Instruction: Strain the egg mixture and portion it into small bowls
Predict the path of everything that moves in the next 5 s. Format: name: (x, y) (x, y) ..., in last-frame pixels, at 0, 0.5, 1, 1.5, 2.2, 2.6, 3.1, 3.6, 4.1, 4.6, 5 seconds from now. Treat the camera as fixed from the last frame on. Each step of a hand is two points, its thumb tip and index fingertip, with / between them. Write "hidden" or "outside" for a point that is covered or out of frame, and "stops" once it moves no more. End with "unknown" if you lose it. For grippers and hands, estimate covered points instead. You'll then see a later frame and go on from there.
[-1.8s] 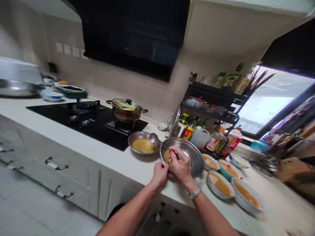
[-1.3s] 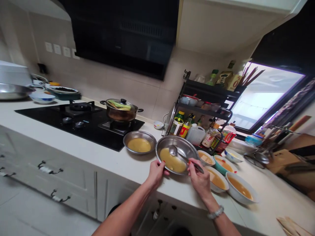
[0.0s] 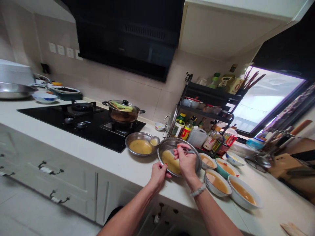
long-handled steel ladle: (170, 146) (185, 156) (193, 169) (196, 165) (170, 148) (176, 151) (190, 170) (194, 168) (193, 163) (175, 148) (165, 147)
right hand: (178, 145)/(177, 145) (189, 160)/(188, 157) (202, 168)/(201, 169) (206, 165)/(207, 167) (176, 145)/(176, 145) (181, 158)/(179, 154) (198, 171)/(196, 171) (203, 168)/(205, 169) (203, 163)/(205, 164) (184, 145)/(185, 147) (170, 152)/(167, 149)

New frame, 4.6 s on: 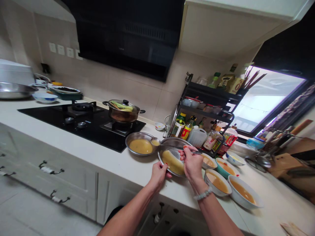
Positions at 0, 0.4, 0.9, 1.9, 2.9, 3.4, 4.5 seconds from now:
long-handled steel ladle: (175, 148) (165, 147) (196, 168) (195, 168) (180, 149) (168, 147) (195, 171)
right hand: (185, 145)/(185, 147) (170, 151)/(168, 149) (201, 171)/(200, 169) (205, 167)/(207, 168) (189, 147)/(191, 149) (172, 152)/(170, 150) (205, 170)/(205, 172)

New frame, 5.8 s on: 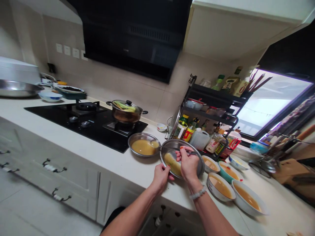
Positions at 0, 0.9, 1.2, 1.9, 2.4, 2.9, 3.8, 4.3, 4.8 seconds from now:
long-handled steel ladle: (172, 149) (193, 162) (193, 171) (196, 163) (169, 148) (194, 167) (199, 167) (174, 149) (182, 154)
right hand: (181, 146)/(181, 147) (200, 163)/(199, 162) (201, 174)/(200, 172) (206, 163)/(207, 163) (174, 151)/(172, 149) (200, 170)/(198, 168) (208, 166)/(209, 168) (183, 146)/(183, 147) (188, 159)/(186, 156)

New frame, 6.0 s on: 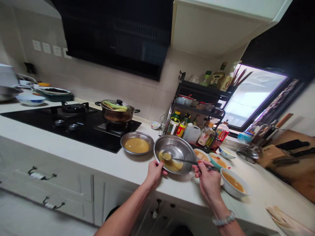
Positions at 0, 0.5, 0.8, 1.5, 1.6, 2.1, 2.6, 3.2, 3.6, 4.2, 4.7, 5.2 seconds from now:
long-handled steel ladle: (190, 162) (177, 148) (159, 143) (193, 164) (196, 166) (190, 168) (191, 165) (190, 164) (190, 166) (191, 163) (168, 145) (175, 150)
right hand: (198, 160)/(200, 161) (186, 145)/(188, 147) (164, 142)/(164, 142) (199, 164)/(198, 162) (202, 168)/(201, 166) (199, 165)/(199, 167) (199, 162)/(202, 163) (198, 162)/(201, 163) (197, 162)/(200, 163) (200, 160)/(202, 162) (176, 140)/(177, 142) (181, 155)/(179, 152)

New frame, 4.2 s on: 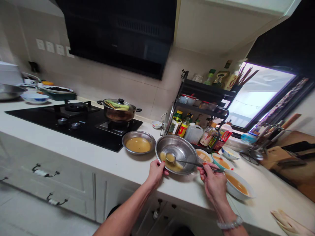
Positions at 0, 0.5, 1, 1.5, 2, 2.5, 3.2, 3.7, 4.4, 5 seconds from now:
long-handled steel ladle: (194, 164) (170, 145) (177, 150) (190, 171) (193, 163) (170, 144) (196, 165) (193, 170) (186, 153) (160, 145)
right hand: (203, 161)/(205, 163) (178, 141)/(179, 142) (183, 155)/(181, 152) (198, 173)/(197, 171) (202, 161)/(204, 162) (178, 140)/(179, 142) (201, 167)/(201, 165) (204, 169)/(203, 170) (196, 151)/(198, 152) (165, 149)/(162, 147)

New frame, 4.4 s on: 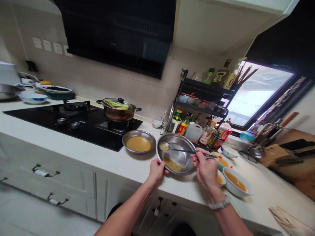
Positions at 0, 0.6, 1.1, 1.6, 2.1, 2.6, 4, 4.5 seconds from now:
long-handled steel ladle: (186, 151) (160, 144) (201, 166) (201, 174) (201, 168) (181, 147) (203, 178) (202, 171)
right hand: (196, 149)/(198, 150) (165, 148)/(162, 146) (207, 169)/(206, 166) (209, 175)/(208, 175) (211, 167)/(212, 169) (190, 144)/(193, 145) (210, 182)/(209, 179) (211, 170)/(213, 172)

